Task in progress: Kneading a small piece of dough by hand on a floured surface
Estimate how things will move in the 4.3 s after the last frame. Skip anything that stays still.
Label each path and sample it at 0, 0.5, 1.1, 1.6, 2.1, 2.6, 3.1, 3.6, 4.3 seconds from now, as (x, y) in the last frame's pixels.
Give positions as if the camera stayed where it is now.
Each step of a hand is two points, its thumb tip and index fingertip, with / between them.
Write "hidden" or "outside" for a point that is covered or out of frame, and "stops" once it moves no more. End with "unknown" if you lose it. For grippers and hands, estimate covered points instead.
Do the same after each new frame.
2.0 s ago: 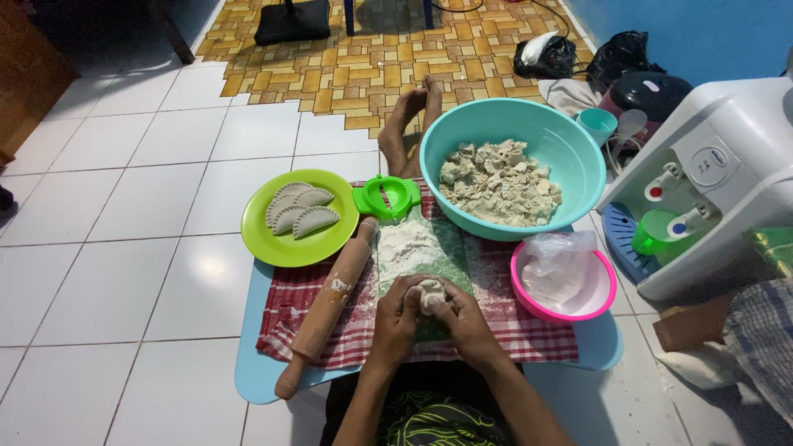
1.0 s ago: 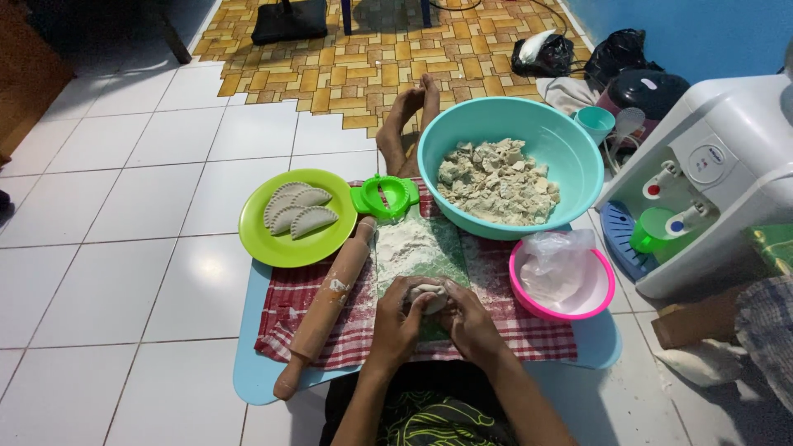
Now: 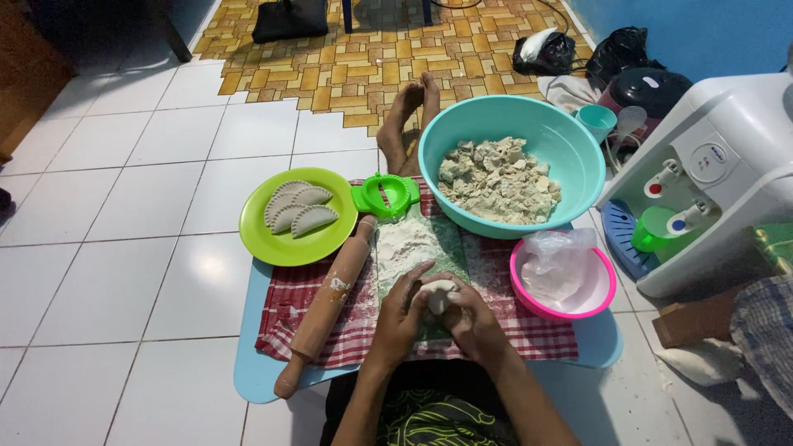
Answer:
small ball of pale dough: (439, 295) (427, 295) (440, 292) (419, 291) (431, 290) (442, 294) (429, 290) (441, 296) (434, 284)
left hand: (427, 290)/(435, 260) (420, 283)/(434, 277) (444, 304)/(446, 274) (420, 284)/(428, 267) (428, 292)/(438, 271) (454, 317)/(446, 271) (423, 288)/(433, 279) (441, 302)/(448, 282) (437, 288)/(444, 266)
right hand: (450, 292)/(430, 278) (442, 288)/(417, 275) (432, 296)/(428, 286) (422, 323)/(422, 280) (432, 296)/(424, 282) (451, 290)/(440, 300) (449, 289)/(428, 277) (443, 292)/(429, 288) (452, 270)/(432, 270)

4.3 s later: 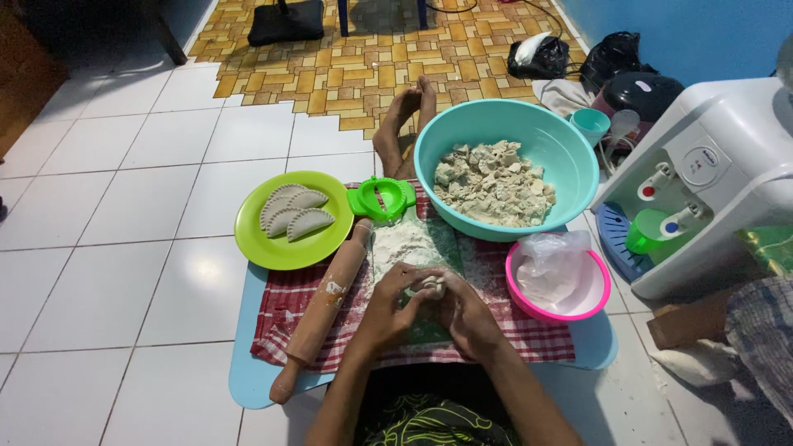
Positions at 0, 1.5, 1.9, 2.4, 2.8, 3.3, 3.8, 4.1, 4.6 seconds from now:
small ball of pale dough: (430, 286) (416, 235) (420, 232) (425, 230) (424, 234) (420, 234) (416, 231) stops
left hand: (433, 291)/(440, 268) (423, 240)/(419, 203) (421, 213)/(443, 218) (425, 220)/(434, 209) (423, 219)/(437, 212) (420, 220)/(428, 206) (417, 215)/(418, 196) (406, 209)/(407, 187) (403, 211)/(421, 193)
right hand: (448, 272)/(428, 273) (418, 224)/(413, 237) (428, 225)/(411, 226) (414, 231)/(417, 240) (424, 228)/(420, 240) (418, 230)/(409, 224) (424, 236)/(412, 214) stops

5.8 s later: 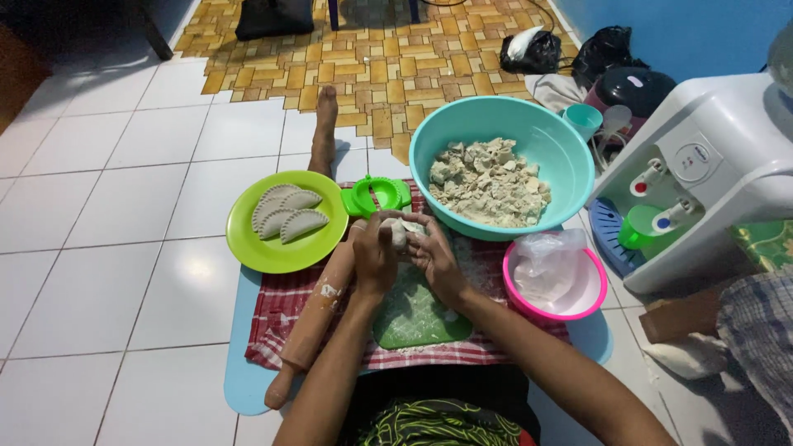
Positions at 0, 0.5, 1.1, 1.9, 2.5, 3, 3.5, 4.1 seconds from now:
left hand: (386, 231)/(403, 218) (411, 229)/(396, 210) (414, 229)/(403, 217) (412, 226)/(413, 212) (414, 235)/(415, 220) (408, 234)/(407, 203) (416, 231)/(411, 208) (421, 227)/(418, 230)
right hand: (420, 232)/(406, 214) (420, 230)/(405, 212) (421, 228)/(407, 213) (409, 229)/(405, 217) (416, 227)/(408, 224) (408, 243)/(402, 217) (421, 223)/(408, 234) (431, 225)/(411, 204)

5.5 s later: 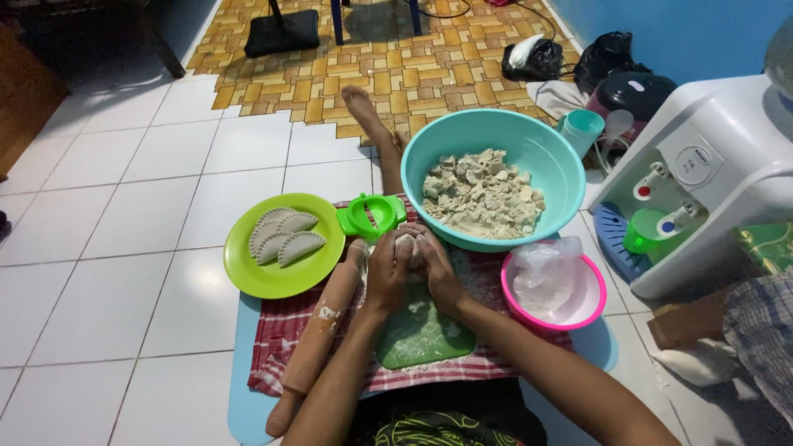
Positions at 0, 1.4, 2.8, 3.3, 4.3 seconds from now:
left hand: (411, 240)/(416, 238) (403, 239)/(415, 244) (433, 259)/(430, 230) stops
right hand: (421, 234)/(404, 220) (423, 236)/(399, 225) (432, 221)/(417, 225) (442, 212)/(409, 226) (438, 219)/(409, 230)

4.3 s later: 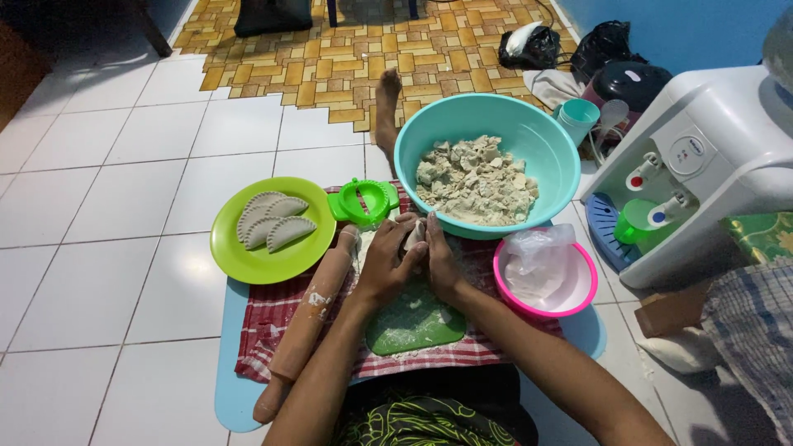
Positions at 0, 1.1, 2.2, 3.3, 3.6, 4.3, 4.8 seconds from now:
small ball of pale dough: (416, 234) (411, 240) (412, 242) (411, 241) (412, 241) (406, 242) (407, 270)
left hand: (427, 245)/(425, 221) (404, 234)/(418, 238) (412, 235)/(424, 232) (416, 254)/(418, 216) (420, 258)/(427, 224) (406, 227)/(410, 211) (395, 261)/(402, 246)
right hand: (433, 205)/(404, 216) (426, 211)/(389, 215) (422, 211)/(389, 220) (404, 228)/(402, 228) (408, 225)/(410, 242) (401, 250)/(389, 224) (404, 274)/(399, 257)

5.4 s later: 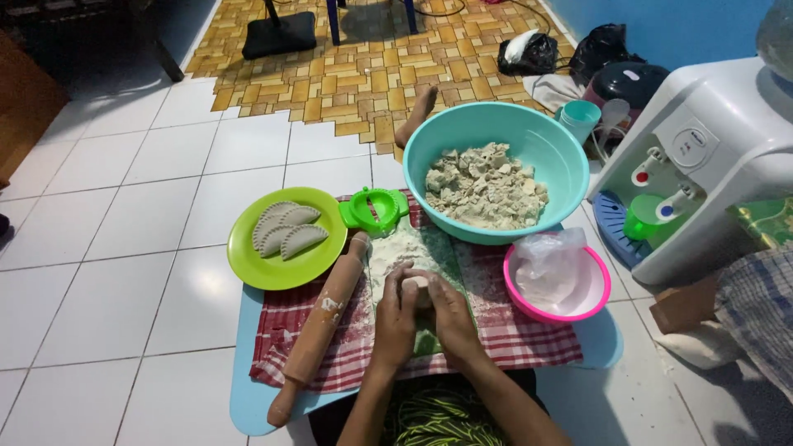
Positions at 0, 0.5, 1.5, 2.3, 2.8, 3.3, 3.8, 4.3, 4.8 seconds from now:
small ball of pale dough: (416, 289) (419, 287) (415, 299) (411, 296) (416, 295) (405, 285) (387, 302) (429, 294) (445, 289)
left hand: (410, 286)/(411, 264) (413, 286)/(417, 267) (414, 290)/(416, 287) (396, 291)/(413, 302) (414, 292)/(424, 298) (408, 292)/(394, 266) (399, 288)/(405, 299) (433, 314)/(431, 273) (411, 294)/(414, 274)
right hand: (428, 281)/(403, 274) (412, 302)/(420, 276) (429, 287)/(422, 295) (425, 291)/(414, 283) (431, 292)/(421, 284) (415, 307)/(413, 282) (428, 301)/(420, 282) (444, 282)/(431, 270) (470, 280)/(439, 275)

